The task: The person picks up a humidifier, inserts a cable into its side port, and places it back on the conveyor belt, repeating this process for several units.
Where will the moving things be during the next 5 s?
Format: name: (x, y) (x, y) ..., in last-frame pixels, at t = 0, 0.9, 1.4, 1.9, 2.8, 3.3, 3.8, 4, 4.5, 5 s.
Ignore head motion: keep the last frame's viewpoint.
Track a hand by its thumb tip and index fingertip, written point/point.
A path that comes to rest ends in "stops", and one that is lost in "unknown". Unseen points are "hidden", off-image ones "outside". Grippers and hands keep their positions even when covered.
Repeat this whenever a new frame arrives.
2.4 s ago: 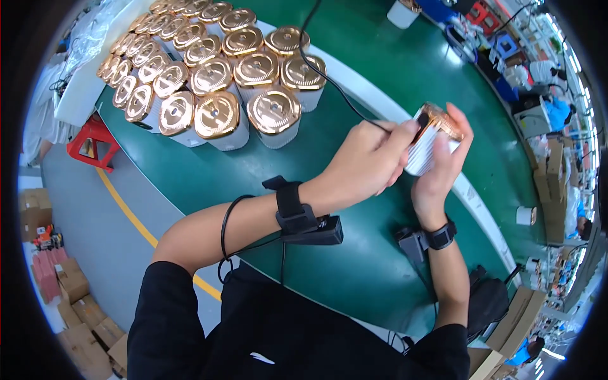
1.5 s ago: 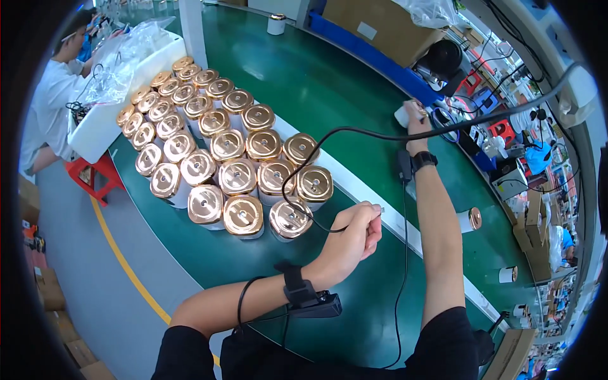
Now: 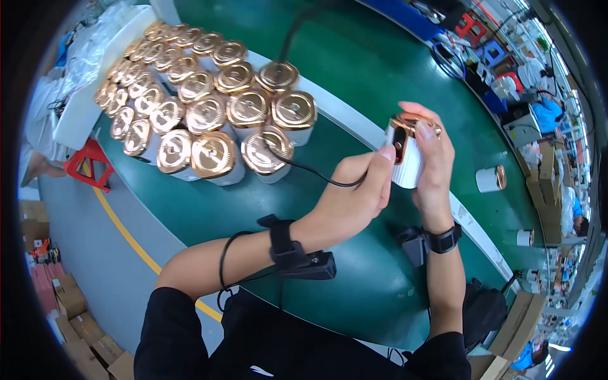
white humidifier with gold lid: (409, 150) (513, 193) stops
black power cable: (299, 165) (351, 126) (351, 169) (374, 140) (365, 136) (358, 71) (361, 88) (361, 109) (357, 124) (363, 137)
left hand: (393, 146)/(380, 192) (417, 208)/(396, 234) (406, 227)/(396, 246) (413, 229)/(396, 255) (412, 215)/(403, 235) (419, 172)/(412, 192) (409, 181)/(404, 197) (401, 184)/(395, 200) (389, 196)/(382, 206) (392, 209)/(387, 215)
right hand: (425, 124)/(413, 106) (404, 212)/(397, 193) (396, 229)/(398, 221) (401, 223)/(406, 220) (420, 209)/(422, 206) (420, 174)/(419, 168) (415, 179)/(411, 174) (408, 181)/(403, 175) (400, 189)/(393, 183) (409, 207)/(399, 203)

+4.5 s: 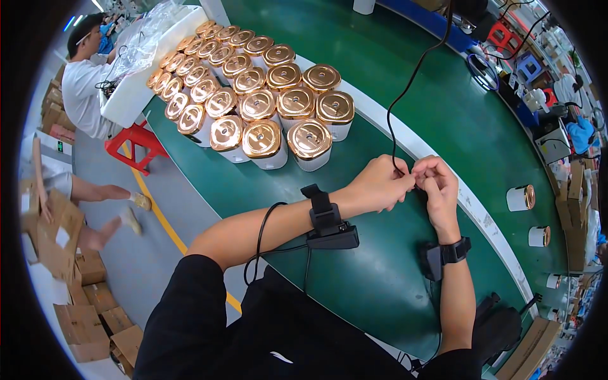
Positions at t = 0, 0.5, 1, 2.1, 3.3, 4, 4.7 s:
black power cable: (389, 116) (392, 126) (398, 124) (399, 133) (408, 131) (429, 148) (426, 142)
left hand: (413, 181)/(407, 191) (414, 190)/(410, 197) (416, 194)/(413, 202) (424, 205)/(410, 217) (421, 191)/(402, 212) (417, 198)/(394, 224) (422, 201)/(396, 227)
right hand: (424, 176)/(418, 170) (429, 190)/(421, 186) (430, 186)/(422, 185) (432, 184)/(430, 186) (431, 190)/(436, 212) (426, 201)/(437, 221) (430, 201)/(439, 222)

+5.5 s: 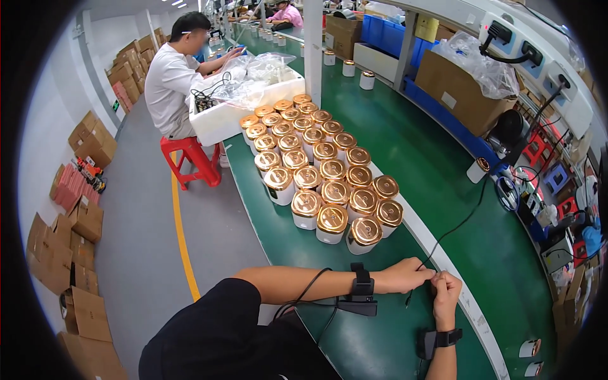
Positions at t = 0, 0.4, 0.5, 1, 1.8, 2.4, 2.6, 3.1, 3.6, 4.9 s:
white humidifier with gold lid: (478, 170) (478, 170) (478, 170) (478, 170) (478, 170) (478, 170) (498, 191) (459, 259) (456, 263) (441, 262)
black power cable: (445, 235) (456, 197) (459, 184) (485, 182) (452, 203) (438, 208) (440, 206) (414, 207) (405, 217) (421, 197)
left hand: (434, 271)/(418, 286) (452, 249)/(436, 261) (463, 247)/(447, 258) (477, 252)/(464, 265) (453, 253)/(440, 268) (440, 263)/(438, 259) (438, 259)/(437, 258) (447, 254)/(446, 257) (443, 257)/(438, 258) (442, 246)/(434, 262)
right hand: (437, 277)/(441, 290) (449, 253)/(453, 266) (460, 252)/(463, 265) (478, 260)/(480, 272) (451, 257)/(454, 271) (507, 190)/(514, 195) (499, 188)/(507, 190) (472, 251)/(463, 241) (467, 255)/(463, 244) (456, 247)/(465, 235)

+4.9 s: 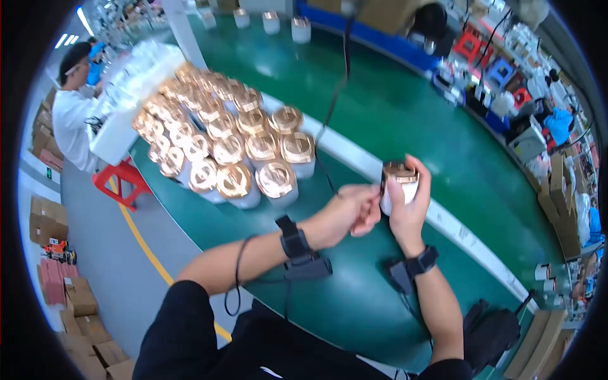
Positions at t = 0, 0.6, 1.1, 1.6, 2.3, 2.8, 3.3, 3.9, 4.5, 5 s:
white humidifier with gold lid: (399, 187) (480, 175) (511, 238) stops
black power cable: (323, 128) (315, 91) (319, 101) (325, 85) (383, 78) (398, 80) (400, 80) (402, 80) (322, 70) (317, 132)
left hand: (375, 182)/(371, 206) (372, 179)/(366, 198) (386, 175)/(378, 195) (398, 173)/(389, 194) (432, 171)/(428, 188) (437, 172)/(433, 190) unknown
right hand: (395, 179)/(406, 159) (475, 167)/(487, 177) (440, 161)/(443, 180) (403, 181)/(418, 197) (436, 184)/(446, 194) (439, 185)/(449, 195) (442, 185)/(451, 197) (440, 186)/(448, 197) (404, 190)/(417, 203) (393, 193)/(406, 206)

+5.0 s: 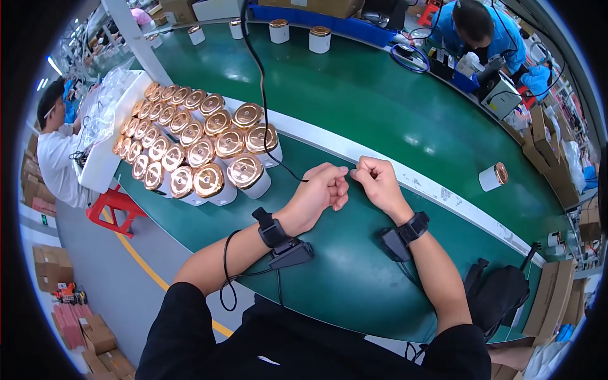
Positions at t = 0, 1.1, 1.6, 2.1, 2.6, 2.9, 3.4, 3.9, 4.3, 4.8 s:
white humidifier with gold lid: (320, 39) (320, 39) (330, 52) (344, 154) (342, 162) (343, 161) (384, 134) (409, 144) stops
white humidifier with gold lid: (279, 30) (279, 30) (279, 30) (279, 30) (279, 30) (279, 30) (279, 30) (279, 30) (309, 44) (323, 149)
black power cable: (266, 128) (273, 109) (304, 118) (257, 146) (258, 152) (271, 144) (261, 111) (280, 133) (295, 120) (254, 121)
left hand: (343, 169)/(339, 182) (331, 161)/(328, 176) (315, 155)/(317, 176) (334, 160)/(338, 177) (339, 167)/(335, 185) (339, 164)/(335, 184) (327, 170)/(325, 191) (310, 163)/(313, 181) (301, 160)/(306, 177) (326, 159)/(320, 183)
right hand: (355, 171)/(369, 180) (370, 88)/(369, 92) (332, 44)/(345, 46) (369, 137)/(358, 128) (350, 152)/(356, 134) (351, 149)/(355, 134) (393, 126)/(412, 117) (318, 66)/(343, 58) (311, 44)/(332, 42) (367, 136)/(347, 126)

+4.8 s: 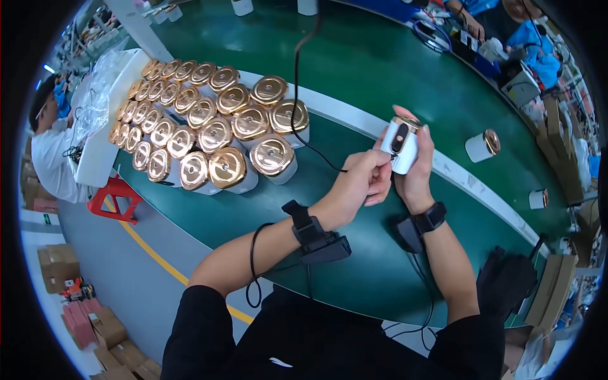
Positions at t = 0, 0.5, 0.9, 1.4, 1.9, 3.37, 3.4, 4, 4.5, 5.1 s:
white humidifier with gold lid: (401, 144) (410, 146) (405, 146) (448, 121) (497, 159) stops
white humidifier with gold lid: (307, 5) (307, 5) (307, 5) (307, 5) (307, 5) (421, 148) (418, 149) (442, 135) (485, 119) (439, 116)
black power cable: (295, 100) (293, 113) (299, 115) (290, 65) (319, 102) (290, 136) (290, 136) (366, 162) (349, 161) (363, 91)
left hand: (385, 150)/(377, 177) (390, 152)/(384, 177) (391, 148)/(385, 173) (381, 144)/(370, 166) (353, 142)/(344, 166) (387, 154)/(378, 174) (387, 153)/(378, 174) (401, 137)/(398, 163) (401, 142)/(394, 168) (347, 141)/(337, 167)
right hand: (425, 127)/(397, 111) (419, 131)/(403, 111) (407, 133)/(402, 114) (449, 109)/(457, 103) (358, 35)/(374, 33) (399, 141)/(404, 111) (398, 142)/(404, 112) (407, 134)/(414, 109) (461, 105)/(476, 107) (303, 27)/(321, 9)

